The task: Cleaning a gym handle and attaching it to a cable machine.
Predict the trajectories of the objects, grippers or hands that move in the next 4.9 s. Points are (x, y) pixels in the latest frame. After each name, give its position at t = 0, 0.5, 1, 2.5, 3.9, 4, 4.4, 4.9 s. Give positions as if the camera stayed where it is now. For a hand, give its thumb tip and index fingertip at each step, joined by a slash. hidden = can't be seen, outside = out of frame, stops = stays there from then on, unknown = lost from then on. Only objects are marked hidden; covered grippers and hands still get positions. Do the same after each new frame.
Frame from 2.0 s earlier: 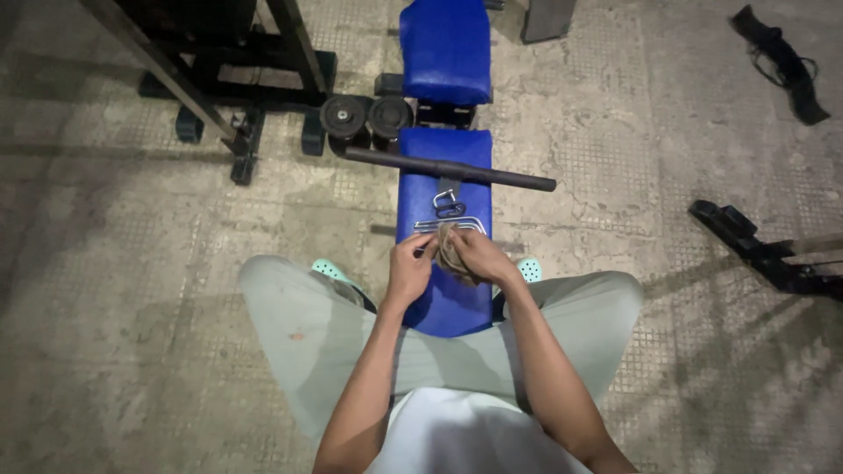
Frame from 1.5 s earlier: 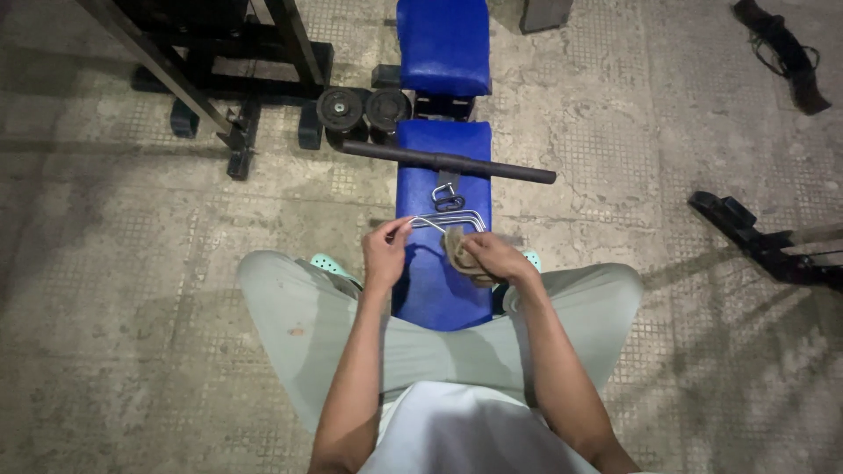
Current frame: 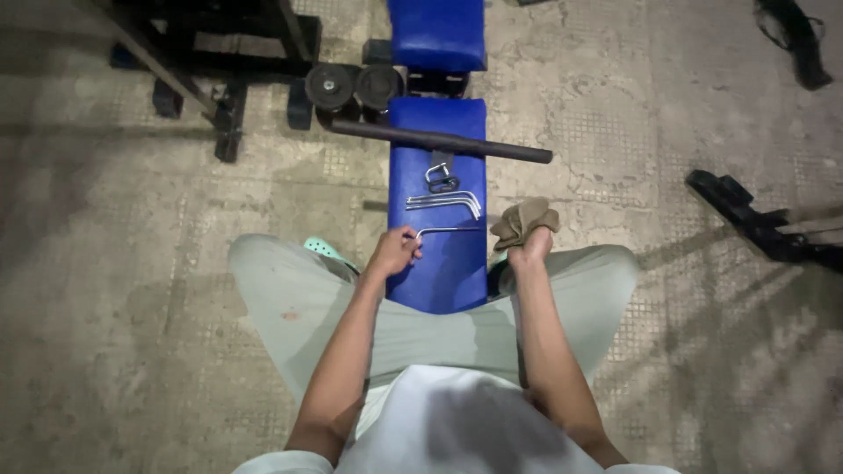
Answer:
brown cleaning cloth: (523, 221) (512, 218) (503, 217) (463, 197) (447, 217) (447, 216) (443, 254) (453, 227)
L-shaped steel pin: (445, 229) (464, 229) stops
L-shaped steel pin: (445, 204) (445, 204) (451, 208) (469, 242) (447, 200) (447, 199) (439, 213) (455, 203)
left hand: (421, 240)/(420, 242) (418, 216)/(410, 210) (422, 220)/(414, 215) (454, 251)/(451, 266) (446, 195)/(442, 187) (447, 198)/(442, 188) (429, 181)/(431, 174) (454, 203)/(457, 191)
right hand: (553, 213)/(532, 204) (537, 206)/(514, 198) (528, 203)/(506, 197) (476, 174)/(458, 174) (444, 214)/(445, 191) (446, 214)/(447, 190) (450, 228)/(433, 223) (453, 208)/(444, 200)

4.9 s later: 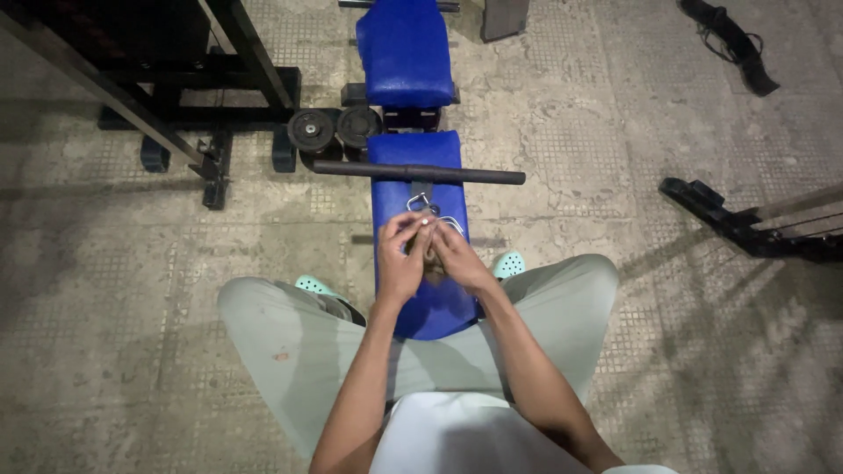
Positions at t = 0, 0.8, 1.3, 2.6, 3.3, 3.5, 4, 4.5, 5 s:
brown cleaning cloth: (432, 253) (471, 193) (491, 234) (476, 227) (503, 226) (489, 227) (482, 230) (463, 231) (460, 230)
L-shaped steel pin: (429, 229) (452, 238) (432, 249) (429, 250) stops
L-shaped steel pin: (429, 224) (429, 224) (429, 224) (429, 224) (430, 222) (432, 222) (427, 227) (443, 229) (441, 242)
left hand: (427, 230)/(429, 218) (438, 256)/(439, 262) (406, 267)/(409, 270) (406, 270)/(404, 265) (398, 241)/(391, 238) (401, 243)/(398, 237) (406, 246)/(404, 249) (424, 259)/(421, 259) (426, 268)/(432, 276)
right hand: (430, 234)/(420, 227) (475, 191)/(478, 171) (501, 222)/(497, 221) (488, 214)/(476, 214) (527, 217)/(508, 206) (512, 218)/(494, 206) (506, 224)/(485, 211) (483, 212)/(463, 204) (477, 212)/(455, 205)

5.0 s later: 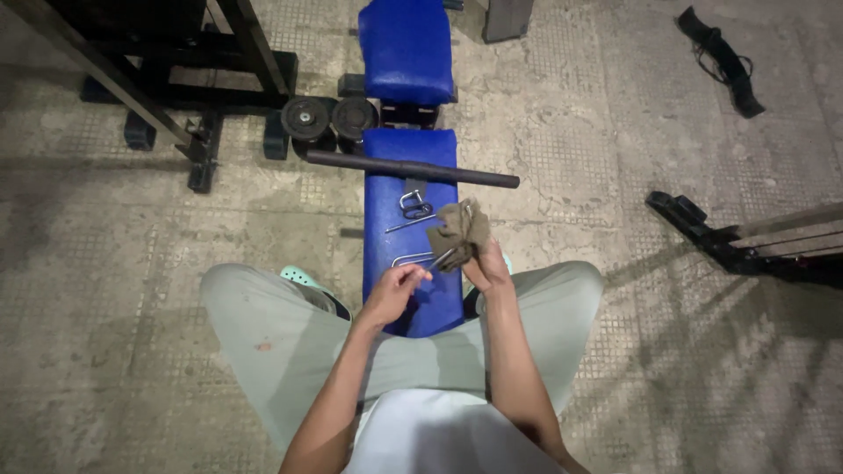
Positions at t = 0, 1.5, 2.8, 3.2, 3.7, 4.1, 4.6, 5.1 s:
brown cleaning cloth: (458, 236) (445, 222) (442, 234) (413, 250) (414, 241) (410, 266) (412, 273) (402, 263)
L-shaped steel pin: (448, 253) (437, 254) (433, 251) (427, 231) (420, 221) (410, 251) (432, 279) (395, 250)
left hand: (422, 272)/(427, 280) (415, 270)/(417, 283) (408, 263)/(414, 280) (420, 286)/(414, 289) (395, 252)/(396, 257) (399, 238)/(407, 227) (415, 244)/(419, 242) (386, 230)/(391, 228)
right hand: (477, 219)/(455, 210) (455, 215)/(446, 213) (468, 218)/(446, 213) (431, 235)/(411, 231) (422, 242)/(416, 221) (410, 266)/(401, 247) (413, 256)/(400, 240) (400, 264)/(401, 254)

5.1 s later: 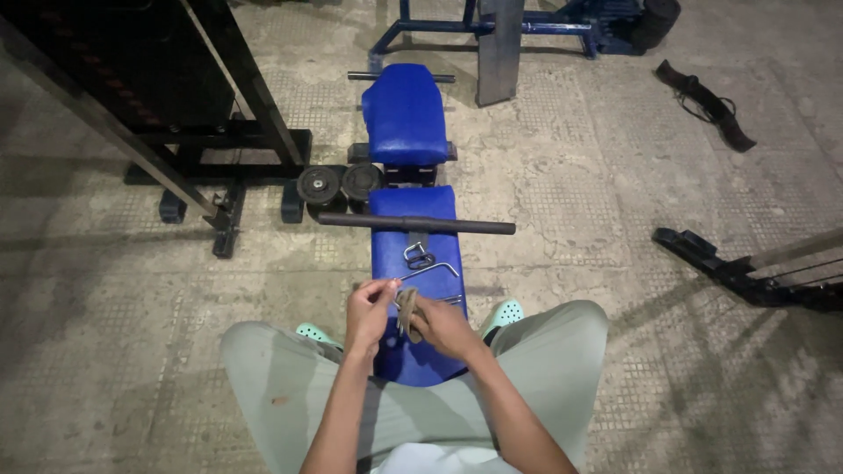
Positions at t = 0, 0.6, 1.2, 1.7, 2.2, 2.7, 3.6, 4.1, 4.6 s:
brown cleaning cloth: (410, 315) (416, 334) (408, 326) (416, 341) (407, 323) (426, 282) (428, 294) (435, 296) (452, 277)
L-shaped steel pin: (402, 303) (394, 306) (402, 303) (393, 315) (418, 346) (430, 274) (430, 283) (412, 287) (415, 286)
left hand: (393, 284)/(397, 282) (376, 278)/(384, 277) (407, 288)/(405, 289) (366, 274)/(372, 273) (411, 288)/(419, 287) (421, 323)/(428, 324) (417, 309)/(424, 315) (389, 283)/(396, 281) (392, 296)/(390, 292)
right hand: (407, 315)/(408, 306) (413, 317)/(402, 318) (403, 314)/(396, 315) (411, 332)/(403, 334) (400, 306)/(393, 309) (439, 271)/(430, 264) (429, 300)/(427, 288) (438, 300)/(434, 289) (454, 278)/(454, 269)

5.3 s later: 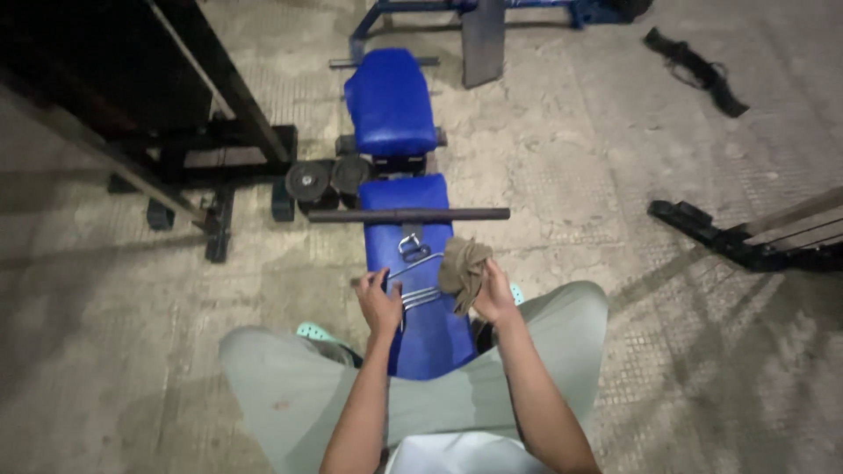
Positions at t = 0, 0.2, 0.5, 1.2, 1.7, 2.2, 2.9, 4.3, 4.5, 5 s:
brown cleaning cloth: (462, 273) (465, 272) (463, 273) (452, 273) (438, 285) (424, 293) (437, 319) (413, 300) (409, 298) (419, 281)
L-shaped steel pin: (419, 263) (422, 266) (423, 263) (462, 247) (432, 261) (410, 281) (417, 299) (402, 297) (406, 290) (413, 280)
left hand: (395, 281)/(384, 268) (398, 283)/(391, 272) (397, 277)/(395, 275) (430, 274)/(433, 275) (421, 307)/(417, 304) (398, 258)/(401, 252) (393, 285)/(403, 277) (389, 272)/(388, 277) (397, 275)/(394, 271) (400, 284)/(395, 271)
right hand: (486, 255)/(464, 247) (493, 256)/(469, 246) (488, 266)/(468, 256) (468, 274)/(446, 271) (444, 271)/(429, 272) (425, 299)/(414, 290) (436, 311)/(421, 306) (409, 303)/(411, 294) (407, 299)/(406, 289) (420, 272)/(410, 265)

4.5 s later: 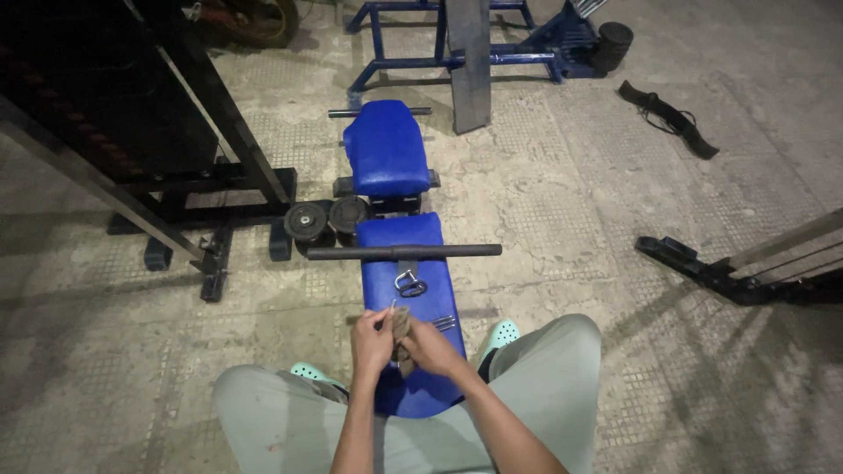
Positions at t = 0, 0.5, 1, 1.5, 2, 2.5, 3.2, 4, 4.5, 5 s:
brown cleaning cloth: (402, 337) (411, 319) (424, 307) (431, 308) (427, 288) (430, 301) (440, 298) (433, 332) (471, 303) (467, 303)
L-shaped steel pin: (398, 328) (406, 317) (414, 307) (423, 297) (427, 330) (422, 330) (434, 331) (419, 325) (417, 311) (421, 322)
left hand: (389, 314)/(387, 310) (392, 323)/(388, 310) (417, 342)/(419, 343) (424, 344)/(432, 355) (424, 360)/(424, 371) (409, 354)/(412, 364) (430, 351)/(430, 366) (409, 326)/(409, 316) (385, 322)/(386, 317) (394, 331)/(393, 324)
right hand: (400, 338)/(398, 328) (412, 310)/(403, 303) (430, 294)/(420, 288) (436, 286)/(422, 290) (427, 294)/(426, 281) (436, 281)/(424, 287) (440, 292)/(441, 289) (427, 331)/(422, 326) (470, 288)/(471, 287) (502, 290)/(468, 281)

